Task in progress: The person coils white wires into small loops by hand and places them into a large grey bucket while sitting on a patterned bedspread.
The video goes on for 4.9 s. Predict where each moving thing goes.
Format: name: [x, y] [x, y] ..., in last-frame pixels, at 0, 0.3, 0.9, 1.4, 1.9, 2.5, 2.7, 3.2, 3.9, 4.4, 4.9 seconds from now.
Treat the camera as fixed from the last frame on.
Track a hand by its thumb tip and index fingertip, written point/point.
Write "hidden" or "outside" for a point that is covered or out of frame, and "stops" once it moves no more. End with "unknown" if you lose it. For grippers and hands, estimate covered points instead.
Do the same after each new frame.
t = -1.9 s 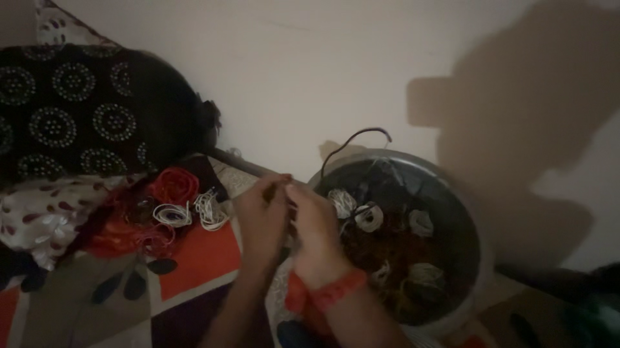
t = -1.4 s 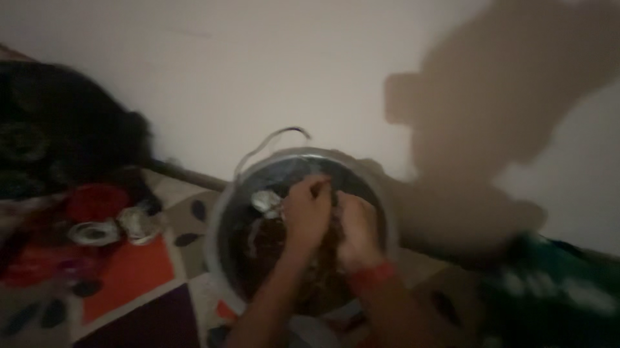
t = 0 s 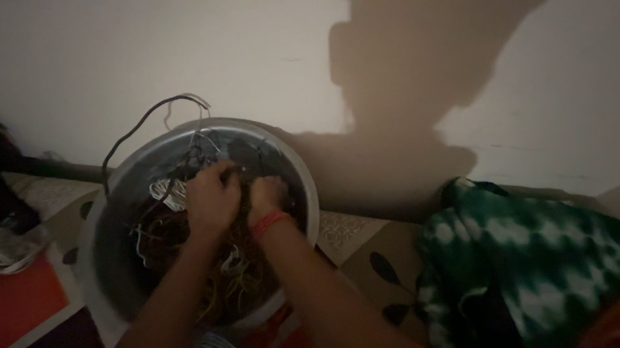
round white wire bundle: hidden [274, 179] [98, 179] [56, 285] [34, 315] [20, 344] [22, 342] outside outside outside outside
left hand: [234, 173]/[233, 165] [232, 168]/[227, 157] [105, 197]/[127, 185] [55, 294]/[83, 285] [41, 326]/[64, 309] [19, 339]/[53, 330] [35, 342]/[58, 328] outside/[56, 332] outside/[44, 340] outside/[58, 337] outside/[16, 339]
right hand: [263, 178]/[256, 175] [255, 186]/[256, 188] [121, 188]/[130, 191] [104, 270]/[112, 255] [68, 304]/[79, 286] [54, 324]/[65, 316] [53, 319]/[66, 309] [53, 328]/[47, 326] [89, 291]/[87, 286] [66, 330]/[68, 326] [59, 321]/[63, 316]

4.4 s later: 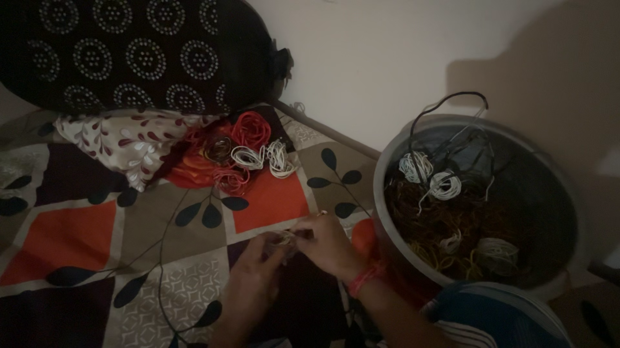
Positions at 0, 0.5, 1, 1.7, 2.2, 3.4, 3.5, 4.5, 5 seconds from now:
round white wire bundle: [284, 241] [269, 232] [275, 237] [275, 230] [248, 231] [265, 238] [268, 238] [273, 246] [301, 222]
left hand: [273, 272]/[288, 241] [258, 235]/[256, 227] [269, 242]/[268, 232] [273, 241]/[263, 221] [232, 228]/[232, 222] [255, 235]/[255, 224] [252, 234]/[255, 220] [246, 228]/[243, 228] [227, 224]/[225, 207]
right hand: [290, 239]/[289, 235] [289, 230]/[292, 227] [283, 245]/[285, 240] [287, 225]/[286, 224] [312, 204]/[310, 206] [290, 221]/[292, 222] [293, 219]/[296, 219] [266, 256]/[269, 233] [303, 224]/[299, 212]

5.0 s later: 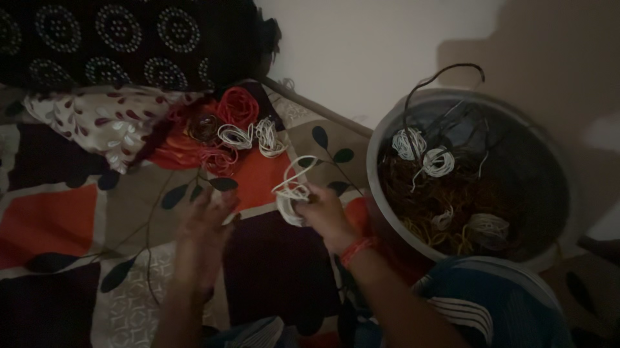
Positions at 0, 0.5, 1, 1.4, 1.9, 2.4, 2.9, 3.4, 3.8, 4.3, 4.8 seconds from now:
round white wire bundle: [292, 202] [276, 216] [290, 220] [309, 215] [269, 242] [279, 247] [282, 234] [308, 244] [304, 244] [278, 256] [299, 244]
left hand: [214, 206]/[212, 190] [254, 213]/[261, 208] [186, 207]/[193, 207] [170, 209]/[180, 206] [220, 204]/[229, 200] [222, 208]/[234, 193] [195, 208]/[207, 201] [224, 210]/[233, 213] [222, 207]/[225, 211] [251, 213]/[258, 214] [189, 208]/[199, 208]
right hand: [294, 204]/[289, 192] [281, 212]/[271, 211] [297, 212]/[290, 194] [312, 206]/[305, 195] [273, 228]/[274, 208] [267, 232]/[270, 227] [304, 191]/[310, 200] [312, 179]/[326, 194] [294, 208]/[300, 205] [260, 233]/[278, 246] [317, 194]/[316, 188]

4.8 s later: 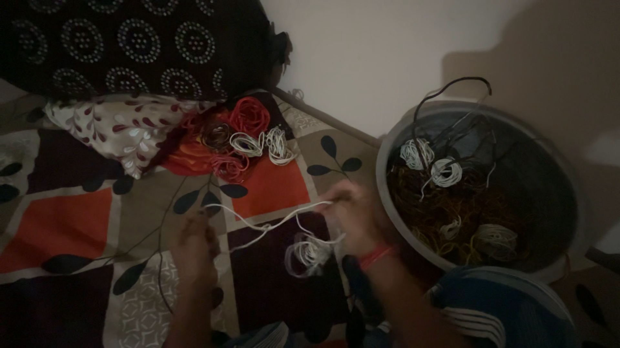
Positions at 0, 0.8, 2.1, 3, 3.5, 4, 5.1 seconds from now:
round white wire bundle: [308, 253] [300, 254] [287, 241] [310, 244] [326, 232] [326, 235] [293, 233]
left hand: [202, 214]/[212, 214] [216, 209]/[231, 200] [204, 208]/[211, 203] [217, 204]/[219, 203] [260, 241]/[257, 218] [269, 239]/[280, 224] [255, 221]/[266, 238]
right hand: [327, 205]/[326, 199] [310, 228]/[307, 212] [275, 258]/[280, 231] [305, 213]/[296, 225] [323, 195]/[302, 209] [316, 201]/[299, 215] [297, 224]/[295, 223]

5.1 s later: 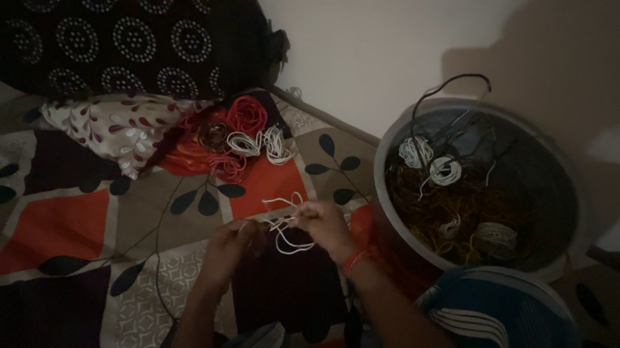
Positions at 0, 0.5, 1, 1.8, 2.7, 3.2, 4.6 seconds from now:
round white wire bundle: [291, 230] [279, 220] [281, 223] [285, 221] [270, 249] [285, 253] [273, 256]
left hand: [252, 219]/[264, 236] [196, 213]/[212, 212] [263, 236]/[262, 206] [270, 233]/[268, 229] [218, 214]/[220, 218] [175, 223]/[171, 223] [199, 219]/[218, 195]
right hand: [295, 222]/[293, 220] [314, 194]/[307, 200] [311, 191]/[312, 206] [307, 184]/[290, 205] [313, 196]/[312, 201] [340, 195]/[340, 200] [271, 229]/[281, 184]

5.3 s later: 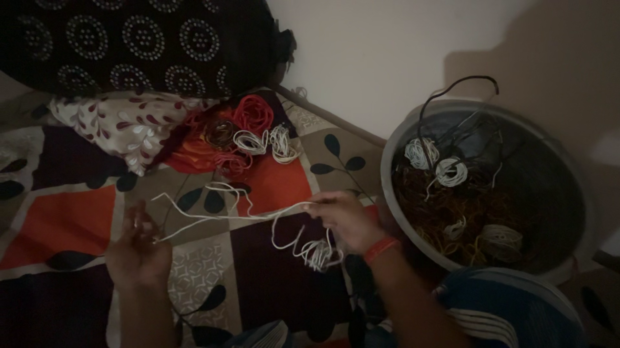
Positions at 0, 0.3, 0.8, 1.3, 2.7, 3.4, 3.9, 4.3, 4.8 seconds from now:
round white wire bundle: [316, 252] [314, 265] [307, 280] [309, 260] [320, 224] [304, 223] [313, 234] [320, 217] [299, 225]
left hand: [130, 227]/[134, 210] [173, 227]/[180, 218] [272, 219]/[275, 234] [189, 213]/[195, 218] [164, 225]/[169, 232] [271, 233]/[275, 224] [198, 221]/[200, 216] [160, 233]/[158, 231] [281, 232]/[286, 227]
right hand: [308, 209]/[304, 209] [296, 222]/[294, 222] [292, 215]/[287, 220] [291, 248]/[295, 240] [307, 218]/[306, 217] [302, 209]/[292, 212] [299, 245]/[301, 231] [311, 231]/[311, 206] [293, 235]/[289, 220]

